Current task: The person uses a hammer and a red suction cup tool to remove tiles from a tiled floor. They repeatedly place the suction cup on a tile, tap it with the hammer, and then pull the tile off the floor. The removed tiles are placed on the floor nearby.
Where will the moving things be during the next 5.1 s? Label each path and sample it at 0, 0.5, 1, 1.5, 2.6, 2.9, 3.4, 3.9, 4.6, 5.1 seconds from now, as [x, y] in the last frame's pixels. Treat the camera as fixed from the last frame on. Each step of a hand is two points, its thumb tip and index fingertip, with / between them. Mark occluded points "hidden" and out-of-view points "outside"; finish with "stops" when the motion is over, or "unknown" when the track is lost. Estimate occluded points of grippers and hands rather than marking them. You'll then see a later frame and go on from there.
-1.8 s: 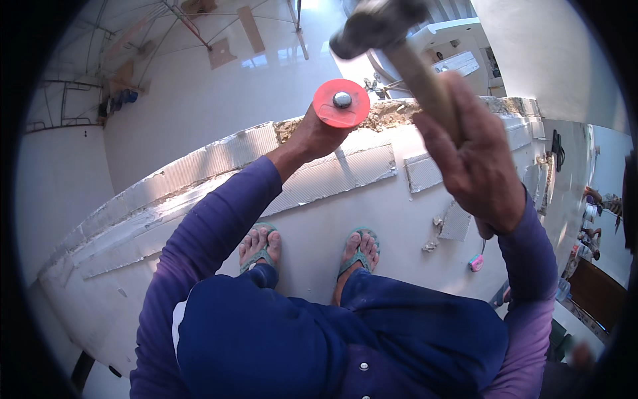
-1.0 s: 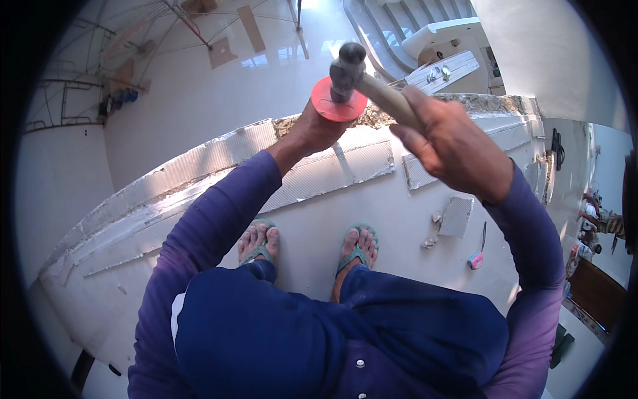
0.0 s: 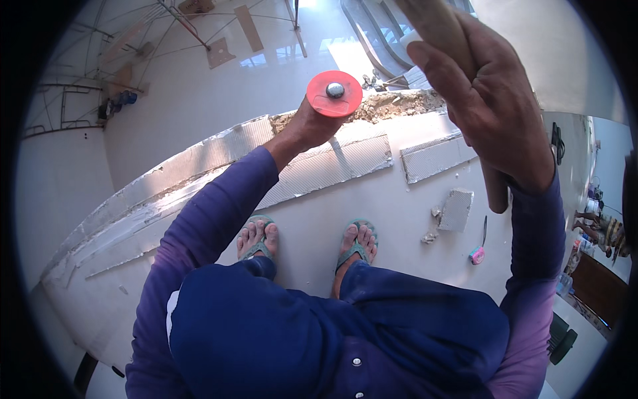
ball-peen hammer with wooden handle: [444, 35] [388, 96] [407, 55] [330, 52] [339, 71] [336, 78] [322, 91] [340, 76] [370, 94] [374, 104]
chisel with red handle and round guard: [334, 97] [338, 103] [333, 100] [313, 99] [312, 111] [308, 117] [296, 133] [319, 118] [346, 122] [353, 134]
left hand: [354, 108]/[354, 95] [362, 103]/[358, 98] [354, 112]/[356, 100] [327, 111]/[331, 107] [327, 127]/[328, 113] [328, 125]/[330, 111] [316, 119]/[320, 106] [331, 124]/[340, 110] [340, 123]/[332, 131] [339, 125]/[335, 131]
right hand: [412, 68]/[422, 59] [403, 119]/[406, 99] [399, 104]/[402, 85] [330, 103]/[352, 70] [323, 110]/[343, 91] [326, 116]/[349, 101] [318, 131]/[341, 112] [324, 113]/[349, 93] [343, 122]/[365, 103] [350, 139]/[368, 110]

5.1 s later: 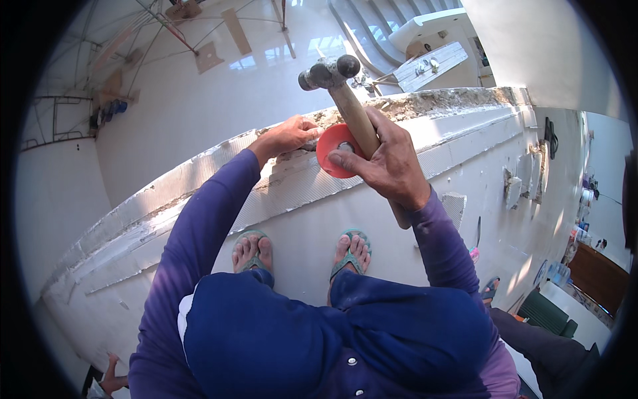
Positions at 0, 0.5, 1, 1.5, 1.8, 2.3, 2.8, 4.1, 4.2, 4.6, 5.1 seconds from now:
ball-peen hammer with wooden handle: [357, 120] [410, 169] [429, 194] [489, 192] [538, 195] [432, 86] [445, 98] [437, 30] [537, 103] [532, 97] [505, 64]
chisel with red handle and round guard: [336, 152] [373, 185] [403, 223] [427, 198] [474, 188] [391, 111] [343, 82] [352, 88] [356, 88] [351, 90] [349, 89]
small mortar chunk: hidden [314, 138] [322, 135] [331, 131] [372, 159] [396, 212] [415, 262] stops
left hand: [324, 135]/[321, 141] [317, 132]/[317, 129] [337, 128]/[331, 130] [334, 131]/[324, 136] [376, 162]/[368, 161] [405, 133]/[408, 109] [368, 79]/[362, 86] [372, 94]/[369, 89] [371, 93]/[367, 91] [372, 95]/[370, 90] [371, 94]/[366, 95]
right hand: [333, 158]/[351, 126] [371, 206]/[392, 168] [400, 240]/[422, 192] [450, 217]/[464, 191] [500, 214]/[508, 187] [403, 110]/[412, 86] [439, 104]/[427, 103] [443, 51]/[449, 60] [486, 7]/[476, 30] outside/[465, 14] [436, 6]/[445, 32]

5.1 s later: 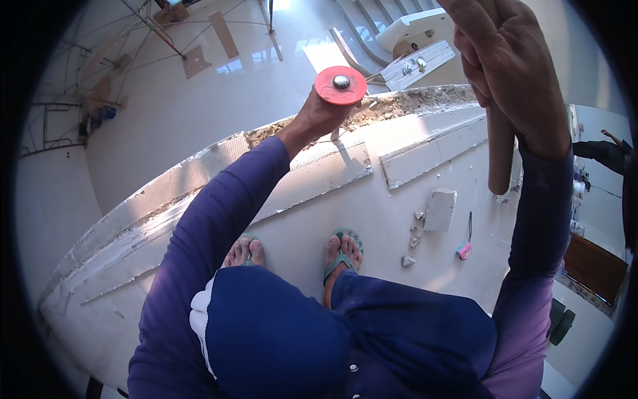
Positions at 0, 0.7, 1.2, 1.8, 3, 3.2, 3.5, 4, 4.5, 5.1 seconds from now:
ball-peen hammer with wooden handle: [493, 60] [357, 73] [392, 150] [435, 158] [343, 75] [360, 94] [353, 137] [332, 158] [366, 146] [366, 156]
chisel with red handle and round guard: [340, 89] [343, 102] [364, 161] [395, 160] [295, 104] [244, 108] [237, 113] [269, 118] [280, 67] [276, 99]
rough mortar chunk: hidden hidden [333, 131] [329, 130] [409, 250] stops
left hand: [361, 94]/[357, 95] [331, 118]/[337, 117] [341, 133]/[344, 127] [330, 132]/[335, 118] [326, 123]/[329, 100] [279, 106]/[279, 102] [267, 106]/[266, 115] [297, 127]/[285, 115] [318, 81]/[306, 68] [296, 106]/[292, 105]
right hand: [426, 4]/[435, 30] [337, 101]/[354, 81] [366, 175]/[389, 157] [403, 172]/[421, 154] [320, 104]/[343, 94] [337, 117]/[351, 118] [333, 150]/[344, 150] [324, 167]/[328, 164] [357, 153]/[358, 151] [359, 164]/[362, 167]

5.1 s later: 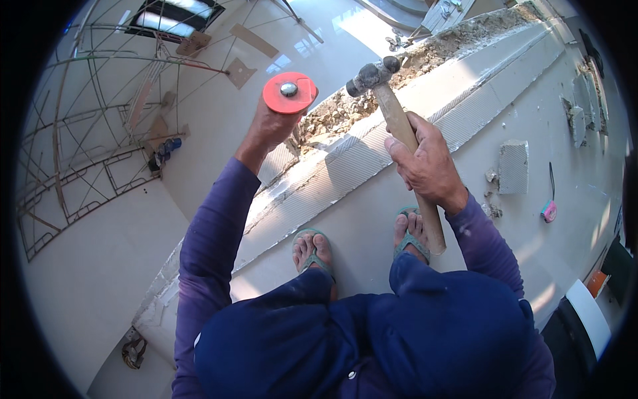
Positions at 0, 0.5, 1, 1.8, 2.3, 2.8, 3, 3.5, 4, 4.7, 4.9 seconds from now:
ball-peen hammer with wooden handle: [399, 125] [374, 108] [419, 80] [483, 58] [433, 76] [435, 76] [404, 106] [418, 92] [414, 117] [456, 212] [456, 209]
chisel with red handle and round guard: [289, 96] [312, 96] [316, 91] [327, 91] [329, 92] [337, 88] [338, 92] [340, 94] [340, 96] [347, 97] [346, 97]
left hand: [311, 95]/[308, 95] [329, 99]/[324, 92] [336, 100]/[333, 96] [344, 100]/[340, 92] [346, 106]/[343, 94] [345, 103]/[346, 91] [347, 103]/[350, 95] [350, 109]/[349, 100] [351, 109]/[353, 105] stops
right hand: [392, 137]/[400, 137] [365, 124]/[372, 106] [407, 98]/[397, 99] [476, 42]/[457, 70] [420, 74]/[421, 95] [410, 78]/[411, 99] [390, 105]/[405, 120] [394, 100]/[403, 117] [405, 132]/[420, 138] [443, 222]/[450, 229] [446, 218]/[467, 214]

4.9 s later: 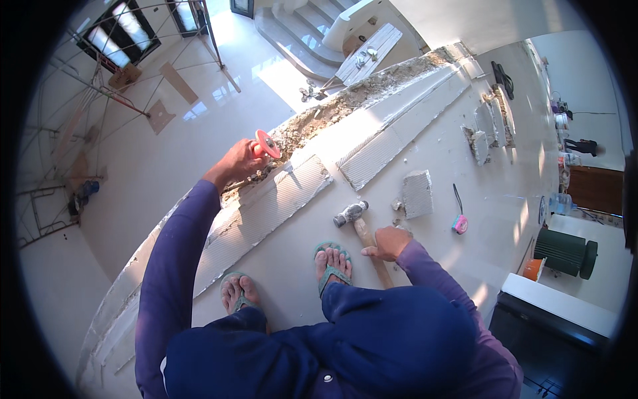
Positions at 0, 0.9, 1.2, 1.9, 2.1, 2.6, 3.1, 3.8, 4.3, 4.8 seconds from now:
chisel with red handle and round guard: [261, 148] [236, 163] [239, 169] [230, 170] [231, 166] [236, 165] [256, 156] [249, 155] [243, 162] [238, 160]
left hand: [265, 160]/[264, 158] [224, 199]/[209, 174] [214, 195]/[205, 174] [211, 195]/[205, 178] [209, 196]/[202, 179] [214, 195]/[207, 177] [217, 194]/[210, 179] [223, 191]/[213, 176] [221, 209]/[201, 196] [219, 209]/[198, 194]
right hand: [359, 248]/[379, 242] [247, 144]/[256, 140] [243, 154]/[257, 143] [238, 163]/[249, 147] [240, 149]/[247, 142] [237, 152]/[247, 144] [263, 139]/[265, 145] [256, 134]/[257, 137] [251, 139]/[253, 141] [248, 142]/[249, 145]

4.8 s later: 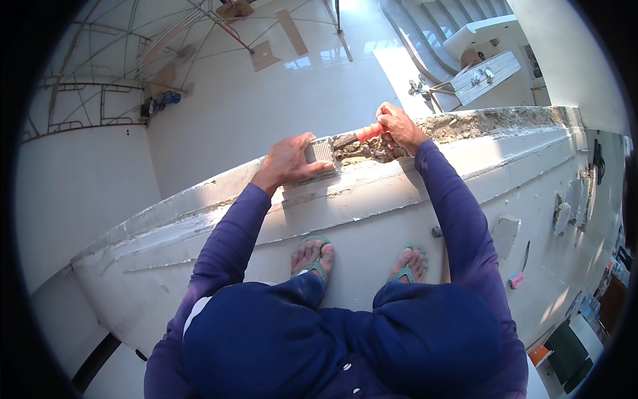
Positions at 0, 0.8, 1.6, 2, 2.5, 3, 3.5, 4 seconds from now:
chisel with red handle and round guard: [369, 132] [426, 146] [438, 157] [471, 158] [503, 199] [480, 256] [486, 251] [486, 251]
broken ribbed tile piece: [315, 158] [314, 162] [304, 151] [362, 185] [443, 274] [461, 271] stops
pink and teal tape measure: [515, 280] [515, 280] [515, 280] [515, 280] [515, 280] [515, 280] [513, 282] [523, 260]
left hand: [331, 170]/[312, 146] [333, 139]/[308, 148] [321, 119]/[306, 135] [381, 149]/[359, 164] [448, 249]/[428, 262] [459, 260]/[443, 269] [447, 277]/[428, 284] [464, 254]/[450, 265]
right hand: [384, 119]/[383, 122] [450, 141]/[446, 142] [465, 153]/[459, 152] [496, 160]/[490, 158] [523, 205]/[516, 203] [494, 264]/[488, 261] [513, 277]/[524, 277] [522, 250]/[525, 245]

